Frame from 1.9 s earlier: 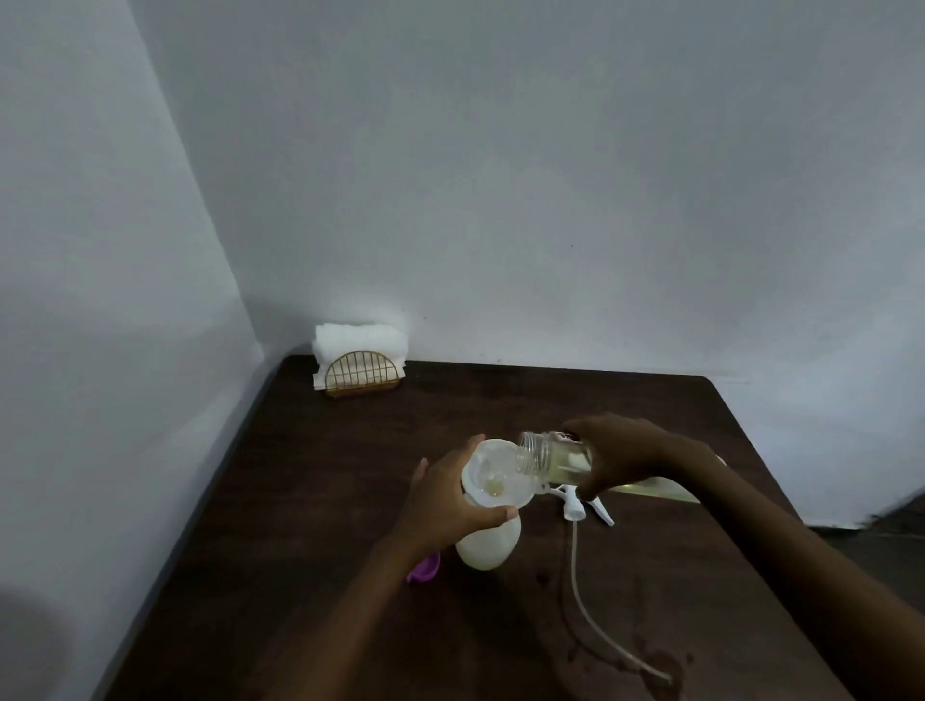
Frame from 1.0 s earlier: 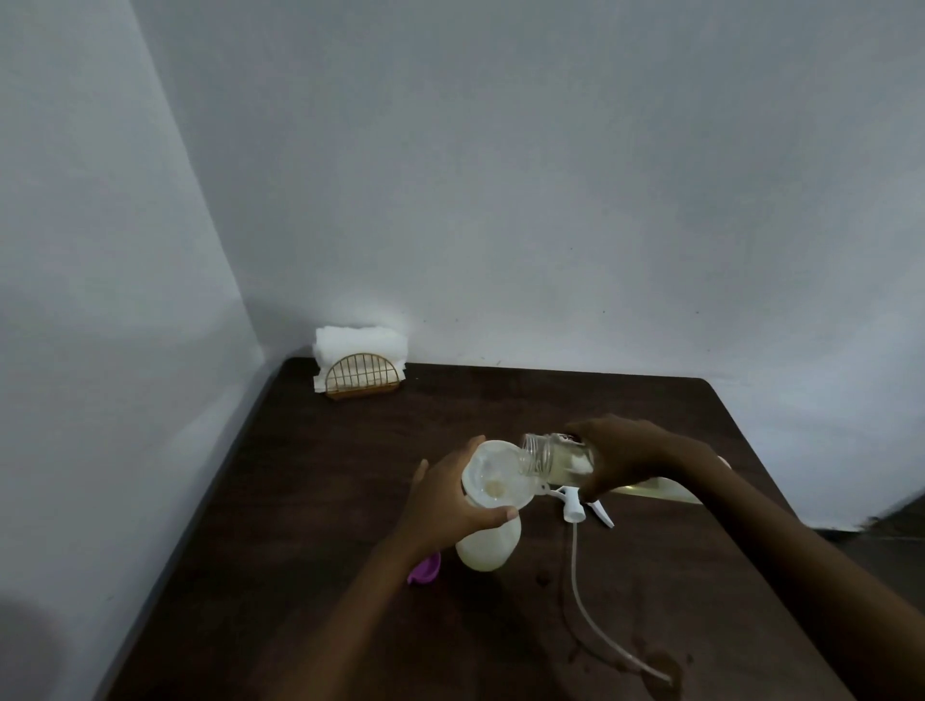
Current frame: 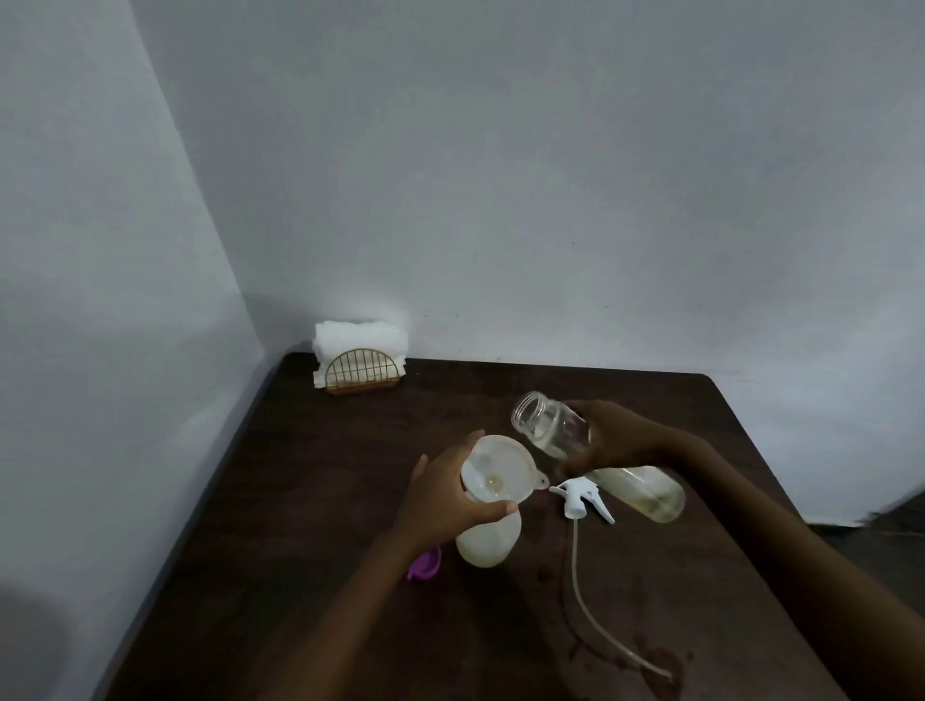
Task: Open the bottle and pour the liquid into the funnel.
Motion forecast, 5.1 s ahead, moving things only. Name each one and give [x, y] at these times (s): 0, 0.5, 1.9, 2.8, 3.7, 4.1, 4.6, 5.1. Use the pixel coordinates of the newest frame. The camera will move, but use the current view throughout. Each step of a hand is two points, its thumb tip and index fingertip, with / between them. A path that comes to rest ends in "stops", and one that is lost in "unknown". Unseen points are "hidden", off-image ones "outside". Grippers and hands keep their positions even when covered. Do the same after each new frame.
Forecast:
clear plastic bottle: [600, 455] [611, 411] [599, 439] [604, 432] stops
right hand: [556, 475]/[544, 433] [580, 396]/[590, 384] [555, 461]/[549, 419] [566, 465]/[558, 421] [571, 463]/[563, 421] [578, 467]/[566, 423] [579, 463]/[569, 420] [577, 473]/[566, 424]

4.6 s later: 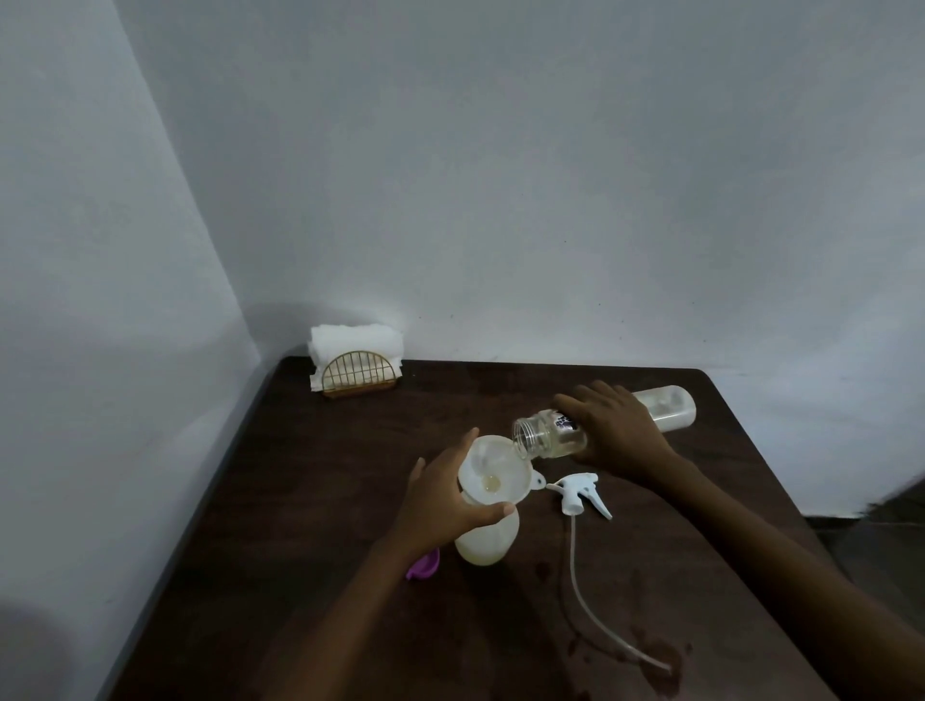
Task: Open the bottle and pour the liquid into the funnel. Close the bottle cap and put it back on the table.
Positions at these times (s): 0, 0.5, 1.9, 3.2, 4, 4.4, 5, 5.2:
clear plastic bottle: [606, 423] [601, 425] [583, 450] [544, 381] [539, 373] [528, 371] [520, 366] [516, 365]
purple bottle cap: [423, 564] [423, 564] [426, 554] [534, 306] [528, 298] [520, 295] [519, 289] [511, 292]
left hand: [515, 499]/[476, 421] [517, 502]/[471, 415] [449, 566]/[432, 510] [556, 314]/[537, 283] [547, 313]/[519, 278] [550, 302]/[535, 276] [528, 300]/[526, 267] [545, 304]/[517, 275]
right hand: [575, 459]/[564, 417] [573, 469]/[560, 421] [549, 455]/[564, 415] [503, 360]/[527, 336] [500, 352]/[527, 329] [491, 346]/[515, 324] [482, 337]/[510, 317] [481, 341]/[506, 314]

